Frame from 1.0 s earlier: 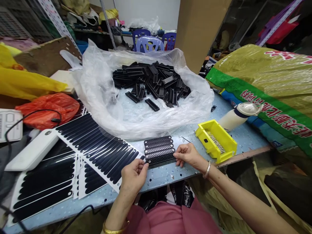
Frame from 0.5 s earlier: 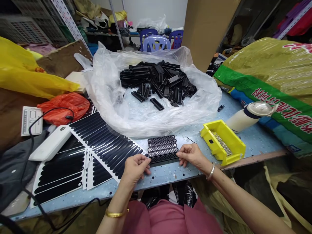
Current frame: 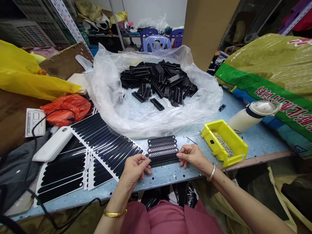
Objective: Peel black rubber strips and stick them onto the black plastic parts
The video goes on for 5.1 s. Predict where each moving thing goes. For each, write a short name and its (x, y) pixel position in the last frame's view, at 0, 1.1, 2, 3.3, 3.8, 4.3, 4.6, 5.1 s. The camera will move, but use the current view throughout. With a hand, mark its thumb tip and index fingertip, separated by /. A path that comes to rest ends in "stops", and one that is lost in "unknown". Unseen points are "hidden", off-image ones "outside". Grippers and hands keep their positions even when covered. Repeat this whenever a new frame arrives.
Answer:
white backing sheet of black rubber strips: (107, 144) (107, 144) (107, 144) (107, 144) (104, 155) (106, 160) (104, 163) (99, 165)
black rubber strip: hidden hidden hidden (129, 168) (131, 176) (127, 185) (125, 188) (130, 185)
black rubber strip: hidden hidden hidden (126, 165) (120, 174) (123, 177) (121, 180) (116, 181)
left hand: (153, 159)/(149, 162) (154, 159)/(148, 162) (151, 165)/(150, 155) (143, 150)/(149, 143) (115, 200)/(126, 187) (105, 206)/(111, 211) (107, 210)/(112, 209) (104, 215)/(112, 213)
right hand: (174, 156)/(180, 157) (175, 155)/(180, 157) (176, 151)/(175, 152) (177, 139)/(171, 140) (173, 165)/(166, 160) (150, 189)/(147, 189) (140, 194)/(138, 199) (109, 212)/(121, 207)

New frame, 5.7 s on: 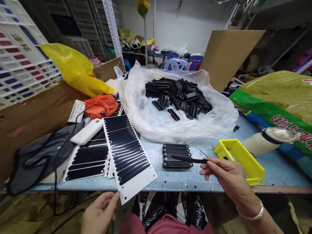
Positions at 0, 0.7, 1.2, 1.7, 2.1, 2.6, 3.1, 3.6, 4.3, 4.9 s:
black rubber strip: (190, 160) (178, 174) (179, 175) (187, 168) (183, 161) (176, 168) (174, 168) stops
black plastic part with patterned top: (177, 165) (177, 165) (177, 165) (177, 165) (175, 166) (173, 172) stops
left hand: (123, 193)/(119, 197) (176, 167)/(170, 172) (179, 169)/(175, 174) (164, 168)/(161, 163) (165, 167)/(166, 165) (162, 169)/(166, 169) (165, 170)/(166, 165) stops
right hand: (208, 164)/(205, 161) (205, 175)/(200, 168) (186, 177)/(184, 179) (198, 171)/(194, 168) (192, 163)/(189, 161) (190, 169)/(187, 167) (185, 168)/(181, 168) (182, 168)/(179, 168) (181, 169)/(180, 170) (182, 169)/(181, 171)

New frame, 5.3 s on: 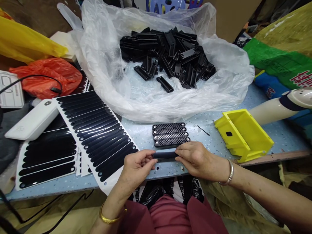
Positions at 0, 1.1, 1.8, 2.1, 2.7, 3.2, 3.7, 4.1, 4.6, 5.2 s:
black rubber strip: (165, 155) (165, 155) (165, 155) (166, 154) (167, 154) (167, 154) (168, 154) (170, 154) (174, 155) (174, 155)
black plastic part with patterned top: (165, 161) (165, 161) (165, 161) (165, 161) (165, 161) (165, 161) (165, 161) (165, 161) (172, 159) (172, 158)
left hand: (156, 160)/(157, 153) (157, 160)/(157, 153) (156, 154)/(157, 155) (157, 153)/(157, 155) (159, 152)/(158, 155) (159, 152)/(157, 154) (160, 153)/(158, 154) (160, 153)/(157, 154) (163, 152)/(155, 157) (173, 151)/(159, 154)
right hand: (178, 156)/(176, 158) (178, 156)/(178, 160) (177, 156)/(180, 161) (177, 157)/(178, 159) (178, 159)/(174, 155) (178, 158)/(174, 154) (179, 158)/(174, 153) (180, 158)/(176, 151) (185, 155)/(191, 154) (191, 148)/(189, 159)

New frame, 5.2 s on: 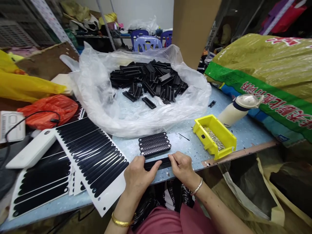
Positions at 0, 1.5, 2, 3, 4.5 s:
white backing sheet of black rubber strips: (93, 159) (100, 174) (93, 171) (99, 163) (99, 163)
black rubber strip: (112, 179) (105, 209) (100, 198) (133, 226) (165, 148)
left hand: (158, 160)/(147, 164) (86, 231)/(94, 230) (89, 222)/(95, 227) (128, 218)/(131, 223) (144, 170)/(150, 165)
right hand: (172, 154)/(173, 164) (104, 220)/(107, 209) (90, 213)/(98, 215) outside/(147, 232) (174, 149)/(171, 147)

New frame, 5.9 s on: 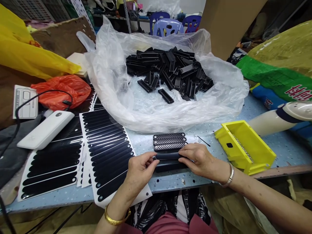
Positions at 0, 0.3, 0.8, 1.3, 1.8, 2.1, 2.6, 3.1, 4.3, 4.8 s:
left hand: (158, 160)/(159, 154) (157, 160)/(158, 154) (157, 159)/(158, 154) (157, 160)/(158, 155) (155, 154)/(158, 154) (159, 159)/(159, 152) (159, 159)/(159, 153) (159, 160)/(159, 153) (160, 159)/(159, 154) (163, 156)/(160, 154)
right hand: (179, 158)/(177, 157) (179, 157)/(178, 158) (179, 157)/(179, 158) (179, 157)/(180, 159) (179, 156)/(183, 160) (179, 157)/(182, 159) (180, 157)/(182, 161) (180, 157)/(181, 159) stops

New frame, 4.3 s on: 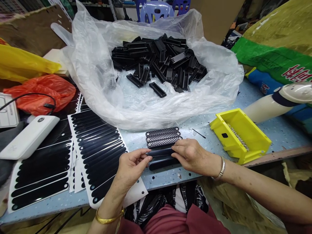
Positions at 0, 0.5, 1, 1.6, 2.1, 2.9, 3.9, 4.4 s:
black rubber strip: (160, 152) (161, 152) (161, 152) (163, 152) (164, 151) (166, 149) (167, 149) (167, 153)
black plastic part with patterned top: (161, 157) (161, 157) (161, 157) (161, 157) (161, 157) (161, 157) (167, 153) (168, 157)
left hand: (153, 157)/(153, 151) (155, 153)/(153, 152) (157, 152)/(153, 153) (155, 151)/(153, 153) (155, 151)/(153, 153) (154, 151)/(152, 154) (154, 151)/(152, 155) (160, 151)/(153, 154)
right hand: (174, 153)/(174, 155) (173, 153)/(174, 154) (173, 153)/(173, 154) (173, 154)/(173, 154) (174, 155)/(171, 148) (182, 149)/(181, 144) (183, 142)/(182, 150) (181, 148)/(180, 154)

